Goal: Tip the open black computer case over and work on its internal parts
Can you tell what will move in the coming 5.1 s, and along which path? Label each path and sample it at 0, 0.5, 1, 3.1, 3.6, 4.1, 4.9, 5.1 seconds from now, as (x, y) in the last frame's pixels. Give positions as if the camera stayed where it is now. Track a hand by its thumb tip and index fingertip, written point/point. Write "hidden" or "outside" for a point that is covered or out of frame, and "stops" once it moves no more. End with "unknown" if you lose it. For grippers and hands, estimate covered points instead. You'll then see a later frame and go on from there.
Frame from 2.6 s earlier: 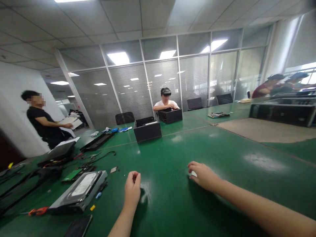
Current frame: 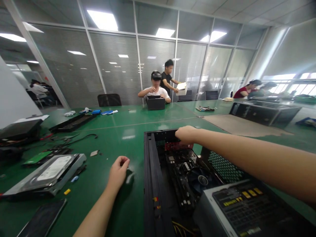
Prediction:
black computer case with dark fan and yellow-labelled power supply: (202, 188) (202, 188) (202, 188) hidden (135, 122) (158, 105) stops
black computer case with teal fan: (156, 103) (156, 103) (156, 103) (156, 103) (156, 103) (166, 120) (199, 178) (197, 179)
red graphics card: (177, 145) (175, 146) (170, 141) (179, 146) (179, 146) hidden hidden hidden
left hand: (130, 159)/(129, 162) (131, 161)/(130, 162) (132, 161)/(131, 162) (124, 159)/(124, 162) (96, 163)/(99, 163) (118, 157)/(119, 160) (123, 159)/(123, 161) (124, 160)/(125, 163)
right hand: (182, 144)/(182, 141) (176, 143)/(178, 143) (172, 139)/(171, 139) unknown

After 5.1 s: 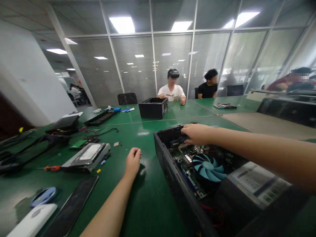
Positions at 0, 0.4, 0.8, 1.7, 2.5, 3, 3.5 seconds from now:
left hand: (140, 150)/(141, 153) (142, 149)/(143, 152) (144, 149)/(144, 152) (145, 149)/(144, 152) (144, 149)/(144, 152) (142, 149)/(142, 152) (125, 149)/(128, 153)
right hand: (186, 143)/(185, 138) (186, 137)/(185, 139) (186, 135)/(185, 136) (185, 133)/(185, 134) (186, 137)/(185, 137) (231, 188)/(202, 160) unknown

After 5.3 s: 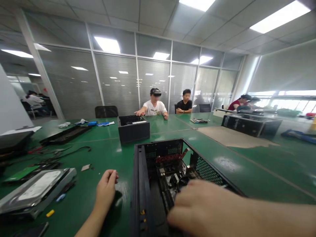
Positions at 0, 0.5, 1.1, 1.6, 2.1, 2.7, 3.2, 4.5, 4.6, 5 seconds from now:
black computer case with dark fan and yellow-labelled power supply: hidden (181, 192) (181, 192) (181, 192) (171, 186) (130, 125) stops
black computer case with teal fan: (134, 130) (134, 130) (134, 130) (134, 130) (134, 130) (134, 130) (134, 130) (134, 130) (134, 130) (165, 138)
left hand: (116, 172)/(117, 177) (119, 171)/(120, 176) (122, 171)/(123, 177) (120, 170)/(122, 177) (99, 173)/(105, 176) (110, 172)/(114, 178) (115, 172)/(117, 178) (115, 171)/(118, 179) (116, 171)/(119, 180) (120, 172)/(120, 182)

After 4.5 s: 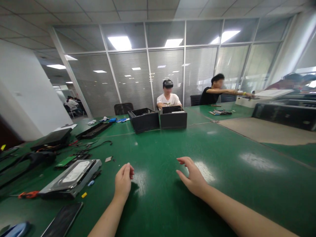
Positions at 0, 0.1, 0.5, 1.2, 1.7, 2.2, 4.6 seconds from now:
black computer case with teal fan: (173, 118) (173, 118) (178, 133) (192, 172) (207, 193) (207, 193) (180, 186)
small dark expansion card: hidden hidden hidden (178, 139) (178, 139) (178, 154) (164, 148)
left hand: (130, 165)/(133, 172) (131, 165)/(134, 173) (135, 165)/(135, 175) (132, 164)/(134, 172) (135, 165)/(135, 173) (137, 165)/(138, 174) (123, 166)/(127, 174)
right hand: (180, 171)/(178, 160) (179, 171)/(178, 157) (177, 140)/(180, 124) (213, 201)/(195, 162) (196, 162)/(188, 148) (184, 155)/(182, 151) (201, 202)/(175, 172)

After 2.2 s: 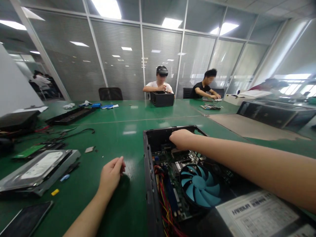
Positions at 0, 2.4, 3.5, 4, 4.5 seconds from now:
black computer case with dark fan and yellow-labelled power supply: (162, 99) (162, 99) (194, 130) (207, 156) (202, 196)
black computer case with teal fan: (200, 188) (178, 177) (164, 99) stops
small dark expansion card: (171, 147) (158, 140) hidden hidden hidden
left hand: (124, 158)/(125, 168) (106, 159)/(111, 168) (116, 157)/(118, 166) (117, 157)/(119, 165) (119, 158)/(121, 166)
right hand: (177, 147)/(175, 143) (196, 198)/(170, 167) (196, 125)/(204, 122) (190, 160)/(196, 158) (183, 156)/(183, 143)

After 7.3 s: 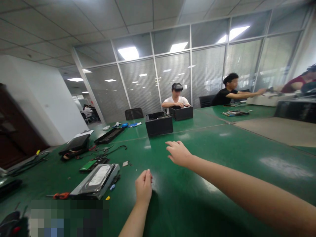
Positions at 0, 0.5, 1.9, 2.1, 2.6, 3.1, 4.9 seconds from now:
black computer case with teal fan: (181, 113) (181, 113) (241, 203) (242, 206) (242, 206) (242, 206) (217, 188)
small dark expansion card: hidden hidden (212, 161) (202, 161) (197, 160) (191, 155) (194, 151)
left hand: (150, 171)/(152, 181) (153, 171)/(154, 180) (154, 170)/(156, 179) (154, 170)/(155, 179) (156, 171)/(158, 180) (157, 171)/(158, 181) (143, 170)/(147, 178)
right hand: (170, 158)/(168, 152) (231, 168)/(234, 171) outside (206, 167)/(204, 158) (201, 156)/(199, 155) (199, 152)/(197, 152) (266, 230)/(223, 204)

